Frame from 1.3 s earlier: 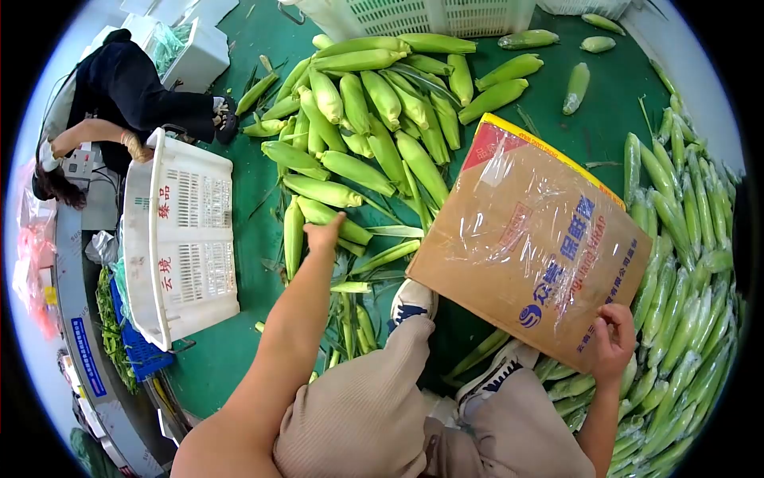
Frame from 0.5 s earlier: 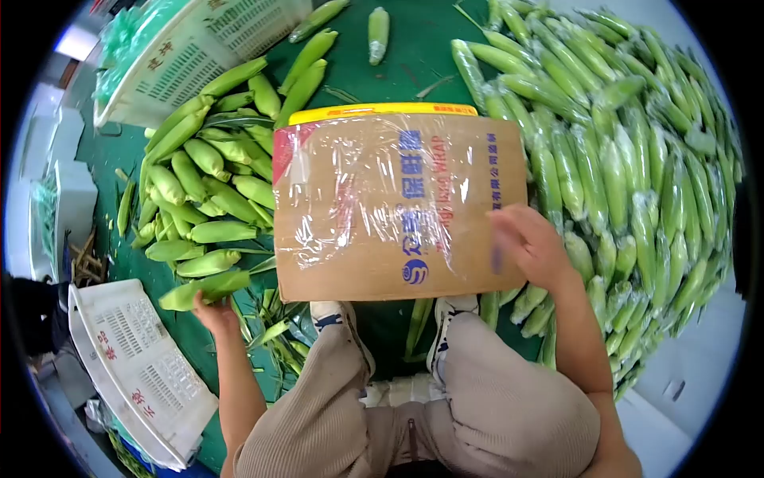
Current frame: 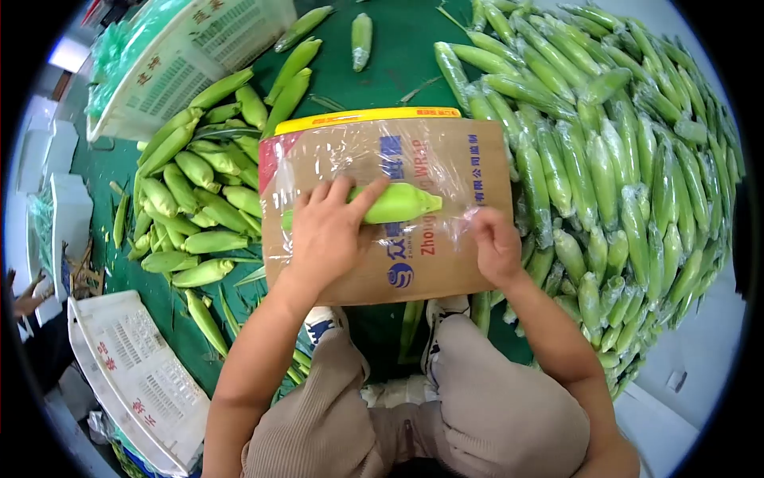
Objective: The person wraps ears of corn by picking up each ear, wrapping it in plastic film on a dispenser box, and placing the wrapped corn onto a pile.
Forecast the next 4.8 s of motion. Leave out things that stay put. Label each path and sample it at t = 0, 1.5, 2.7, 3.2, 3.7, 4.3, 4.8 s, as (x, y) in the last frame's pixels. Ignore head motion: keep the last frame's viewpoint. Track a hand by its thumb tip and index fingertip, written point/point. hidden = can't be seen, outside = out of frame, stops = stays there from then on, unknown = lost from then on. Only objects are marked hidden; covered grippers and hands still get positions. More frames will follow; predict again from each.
green ear of corn: (368, 206) (340, 226) (408, 270) (371, 372) (384, 297) hidden hidden
clear plastic cling film: (370, 179) (332, 177) (351, 188) stops
left hand: (372, 228)/(385, 178) (264, 241)/(263, 226) (384, 305)/(389, 267) (337, 405)/(376, 346) (349, 259)/(339, 225) (232, 285)/(216, 282) (197, 291)/(195, 272)
right hand: (471, 226)/(470, 221) (399, 247)/(397, 210) (348, 235)/(323, 199) (402, 399)/(370, 363) (405, 332)/(381, 295) (680, 143)/(681, 140) (467, 245)/(466, 234)

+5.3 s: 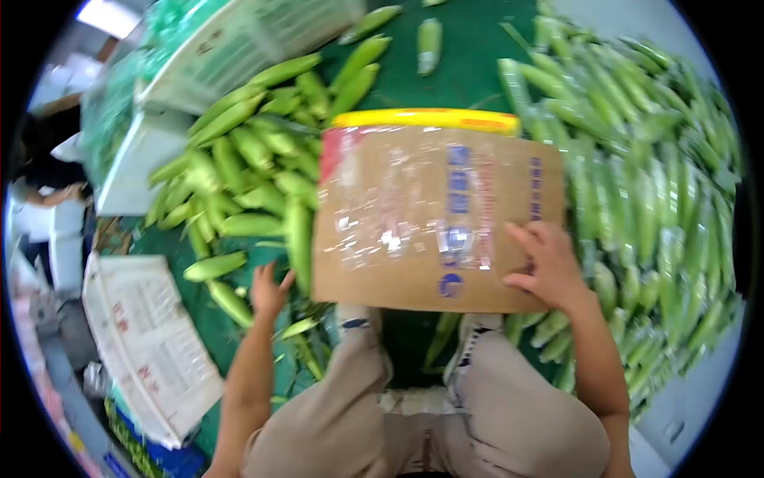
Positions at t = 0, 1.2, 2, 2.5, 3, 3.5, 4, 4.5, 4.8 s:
green ear of corn: (298, 243) (462, 216) (444, 186) (437, 205) (455, 202) (458, 293) (420, 357) (355, 442) outside
clear plastic cling film: (406, 197) (449, 180) (412, 175) (420, 156) (428, 160) (418, 177) stops
left hand: (292, 274)/(272, 265) (437, 239)/(453, 198) (340, 234)/(342, 208) (437, 189)/(420, 140) (423, 189)/(444, 158) (430, 329)/(436, 283) (395, 375)/(400, 350) (318, 376)/(318, 347) outside
right hand: (513, 282)/(513, 228) (558, 252)/(555, 244) (476, 226)/(497, 194) (456, 213)/(469, 154) (436, 218)/(443, 190) (427, 208)/(414, 169) (427, 415)/(406, 359) (384, 412)/(360, 347) (497, 364)/(422, 317)

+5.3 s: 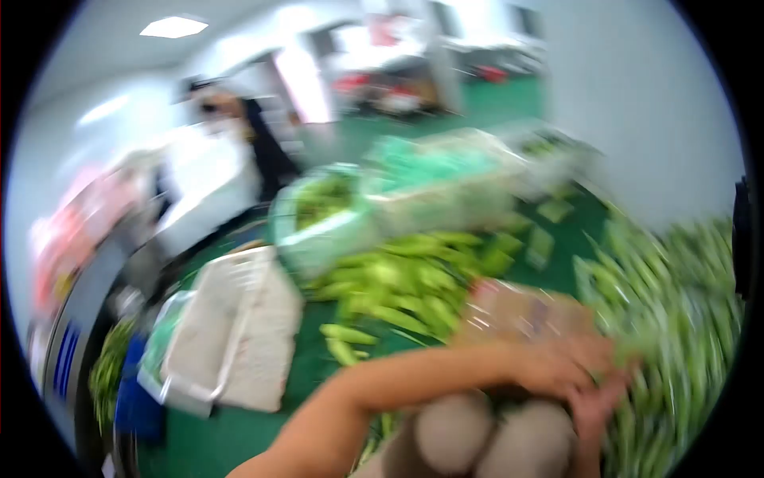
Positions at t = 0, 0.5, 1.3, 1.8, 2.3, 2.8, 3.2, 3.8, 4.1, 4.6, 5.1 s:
green ear of corn: (341, 353) (341, 353) (341, 353) (341, 353) (342, 353) (529, 296) (530, 303) (526, 303) (520, 299) (519, 326) (529, 298)
clear plastic cling film: (515, 319) (515, 319) (515, 319) (515, 319) (515, 319) (520, 319) (525, 320) (515, 316) (506, 312) (511, 308) (512, 302)
left hand: (567, 405)/(582, 393) (485, 404)/(506, 395) (405, 377)/(397, 373) (388, 356)/(385, 350) (337, 345)/(340, 350) (510, 307)/(531, 287) (514, 310)/(534, 294) (516, 311)/(530, 292) (480, 320)/(481, 304) (522, 336)/(529, 312) (522, 307)/(532, 288)

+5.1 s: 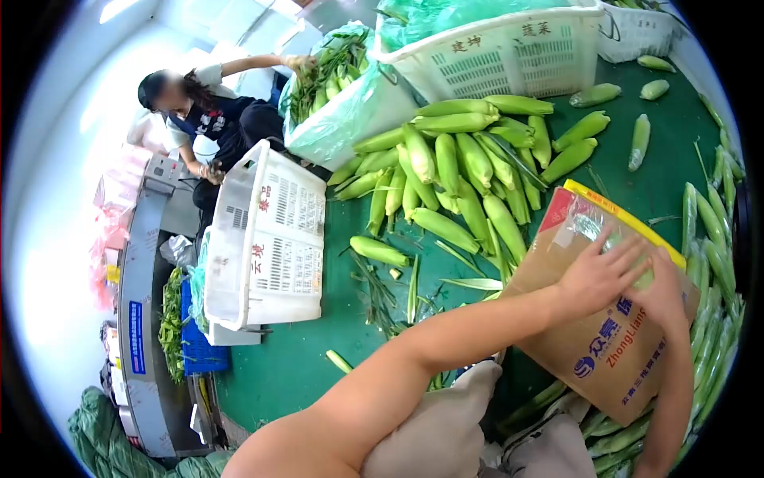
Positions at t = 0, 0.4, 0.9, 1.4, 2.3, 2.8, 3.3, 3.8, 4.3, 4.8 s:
green ear of corn: (633, 269) (628, 338) (541, 420) (606, 348) hidden hidden hidden hidden hidden hidden
green ear of corn: (444, 228) (444, 228) (444, 228) (444, 228) (444, 228) (431, 246) (634, 278) (615, 265) (622, 264) (585, 314)
clear plastic cling film: (603, 239) (595, 254) (597, 273) (597, 273) (597, 273) (597, 273) (609, 271) (611, 251) (599, 251) (585, 254)
left hand: (619, 286)/(644, 260) (594, 335)/(615, 312) (510, 431)/(558, 410) (596, 365)/(601, 312) (495, 260)/(494, 251) (424, 258)/(429, 233) (614, 290)/(631, 254) (601, 285)/(614, 238) (564, 265)/(568, 256) (547, 288)/(548, 284)
right hand: (627, 289)/(642, 249) (623, 293)/(618, 268) (534, 441)/(553, 383) (560, 387)/(597, 324) (615, 360)/(641, 323) (619, 359)/(647, 323) (645, 351)/(649, 340) (613, 296)/(640, 261) (622, 301)/(652, 276) (585, 352)/(607, 315)

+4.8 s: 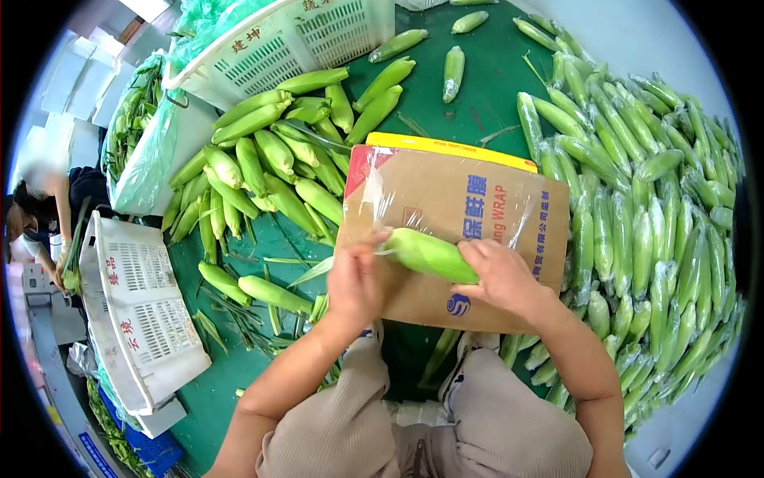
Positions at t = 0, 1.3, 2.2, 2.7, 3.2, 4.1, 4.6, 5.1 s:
green ear of corn: (432, 256) (465, 349) (651, 136) hidden hidden hidden hidden hidden
green ear of corn: (290, 207) (290, 207) (290, 207) (290, 207) (305, 183) (460, 196) (447, 199) (458, 240)
clear plastic cling film: (418, 197) (433, 228) (435, 206) (435, 206) (435, 206) (436, 189) (419, 188) (424, 180)
left hand: (371, 250)/(372, 245) (424, 374)/(432, 342) (378, 258)/(378, 237) (280, 216)/(271, 221) (324, 222)/(312, 186) (476, 222)/(461, 181) (371, 226)/(372, 218) (460, 227)/(464, 197)
right hand: (457, 290)/(462, 246) (454, 238)/(442, 198) (630, 164)/(656, 149) (575, 224)/(576, 214) (523, 280)/(518, 245) (479, 212)/(493, 188) (479, 224)/(494, 188) (461, 260)/(472, 208)

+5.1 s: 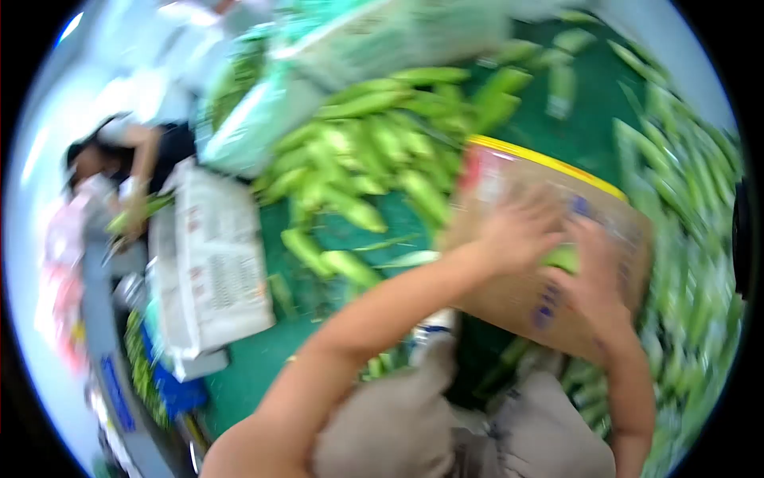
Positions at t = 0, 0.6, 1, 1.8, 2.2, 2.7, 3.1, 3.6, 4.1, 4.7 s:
green ear of corn: (552, 255) (559, 236) (570, 264) (528, 312) (696, 195) hidden hidden hidden hidden hidden
green ear of corn: (352, 269) (352, 269) (352, 269) (352, 269) (352, 269) (356, 268) (350, 253) (570, 205) (569, 210) (574, 197)
clear plastic cling film: (525, 191) (520, 184) (520, 193) (526, 212) (526, 212) (526, 212) (526, 212) (543, 218) (543, 208) (532, 197)
left hand: (555, 242)/(563, 214) (549, 228)/(556, 206) (535, 273)/(546, 247) (545, 267)/(544, 235) (502, 256)/(507, 245) (374, 250)/(351, 245) (352, 243)/(356, 245) (550, 222)/(571, 189) (549, 225)/(567, 190) (561, 222)/(556, 180)
right hand: (550, 274)/(570, 226) (569, 240)/(559, 206) (553, 222)/(537, 200) (514, 364)/(528, 311) (675, 227)/(695, 207) (664, 259)/(666, 246) (618, 304)/(627, 271) (595, 274)/(594, 257) (602, 266)/(604, 256) (569, 217)/(592, 184)

